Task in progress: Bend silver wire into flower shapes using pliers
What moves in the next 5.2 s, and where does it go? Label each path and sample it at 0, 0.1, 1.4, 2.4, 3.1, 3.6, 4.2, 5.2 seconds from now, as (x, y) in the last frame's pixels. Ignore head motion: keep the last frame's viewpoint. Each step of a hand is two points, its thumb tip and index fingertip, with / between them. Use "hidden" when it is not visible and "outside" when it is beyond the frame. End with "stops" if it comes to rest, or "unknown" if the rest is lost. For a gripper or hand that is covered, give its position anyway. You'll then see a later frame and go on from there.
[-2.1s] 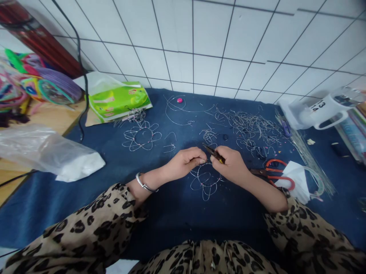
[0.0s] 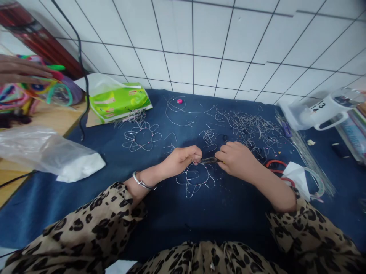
right hand: (219, 161)/(221, 161) (219, 161)/(221, 161) (218, 165)/(219, 167) (221, 166)/(220, 167) (224, 165)/(221, 165) (225, 164)/(222, 165) (225, 165)/(222, 166) (220, 164)/(222, 166)

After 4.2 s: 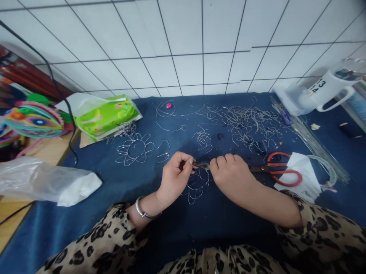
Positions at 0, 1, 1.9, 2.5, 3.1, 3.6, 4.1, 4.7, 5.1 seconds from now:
silver wire flower: (196, 179) (197, 178) (199, 178) (200, 179) (200, 179) (200, 179) (194, 172) stops
yellow-handled pliers: (209, 166) (212, 164) (212, 165) (211, 166) (211, 165) (212, 166) (215, 158) (216, 167) (209, 174)
left hand: (193, 160)/(193, 161) (192, 159)/(194, 161) (193, 162)/(193, 161) (193, 164)/(194, 163) (193, 165)/(194, 165) (192, 165)/(194, 166) (186, 154)/(187, 156) stops
right hand: (220, 167)/(219, 168) (216, 166)/(219, 167) (220, 166)/(221, 168) (219, 166)/(220, 168) (217, 167)/(220, 169) (217, 168)/(220, 168) (211, 161)/(217, 164) (205, 174)/(210, 168) (207, 173)/(206, 173)

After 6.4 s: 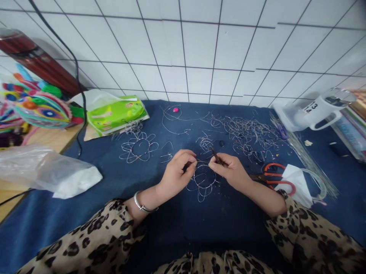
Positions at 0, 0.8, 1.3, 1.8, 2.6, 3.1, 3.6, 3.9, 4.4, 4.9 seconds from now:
silver wire flower: (204, 177) (208, 178) (210, 177) (208, 180) (211, 179) (211, 178) stops
left hand: (194, 163)/(197, 164) (200, 169)/(204, 169) (201, 176)/(205, 174) (201, 176)/(205, 175) (200, 174)/(203, 174) (199, 175)/(198, 179) (201, 174)/(200, 178) stops
right hand: (211, 164)/(213, 168) (211, 162)/(211, 165) (214, 158)/(214, 161) (210, 162)/(209, 163) (212, 161)/(211, 160) stops

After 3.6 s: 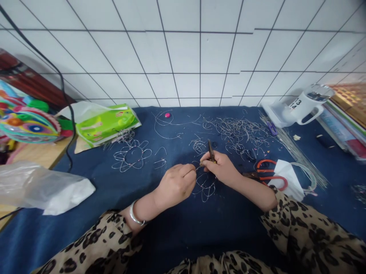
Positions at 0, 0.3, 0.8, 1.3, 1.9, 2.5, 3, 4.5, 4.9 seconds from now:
silver wire flower: (206, 179) (207, 179) (206, 178) (207, 178) (207, 176) (208, 174) (206, 174) (203, 172) (201, 169)
left hand: (194, 176)/(193, 180) (195, 176)/(195, 181) (195, 175)/(194, 179) (194, 175)/(193, 180) (196, 170)/(199, 171) (195, 169)/(197, 172) (193, 168)/(194, 171) (194, 166)/(192, 172) (192, 164)/(192, 168)
right hand: (204, 162)/(202, 162) (204, 162)/(202, 161) (204, 161)/(202, 161) (206, 163)/(202, 161) (205, 161)/(202, 159) (207, 157)/(204, 157) (209, 164)/(209, 166) (205, 165)/(205, 166) (203, 166)/(200, 157)

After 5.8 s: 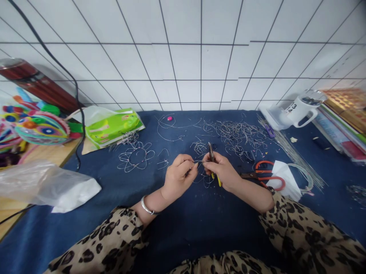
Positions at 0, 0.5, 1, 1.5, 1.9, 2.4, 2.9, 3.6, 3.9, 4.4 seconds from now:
silver wire flower: (204, 169) (204, 171) (202, 171) (189, 174) (184, 175) (186, 178) (189, 179) stops
yellow-handled pliers: (212, 158) (211, 161) (213, 160) (215, 149) (210, 160) (206, 166) stops
left hand: (195, 166)/(195, 170) (196, 170)/(197, 172) (192, 161)/(196, 164) (185, 158)/(187, 160) (184, 158)/(185, 161) (185, 158)/(186, 162) (187, 160)/(189, 164) stops
right hand: (204, 163)/(206, 162) (203, 167)/(205, 166) (204, 161)/(205, 161) (211, 151)/(206, 147) (205, 164)/(208, 162) (202, 172)/(213, 169) stops

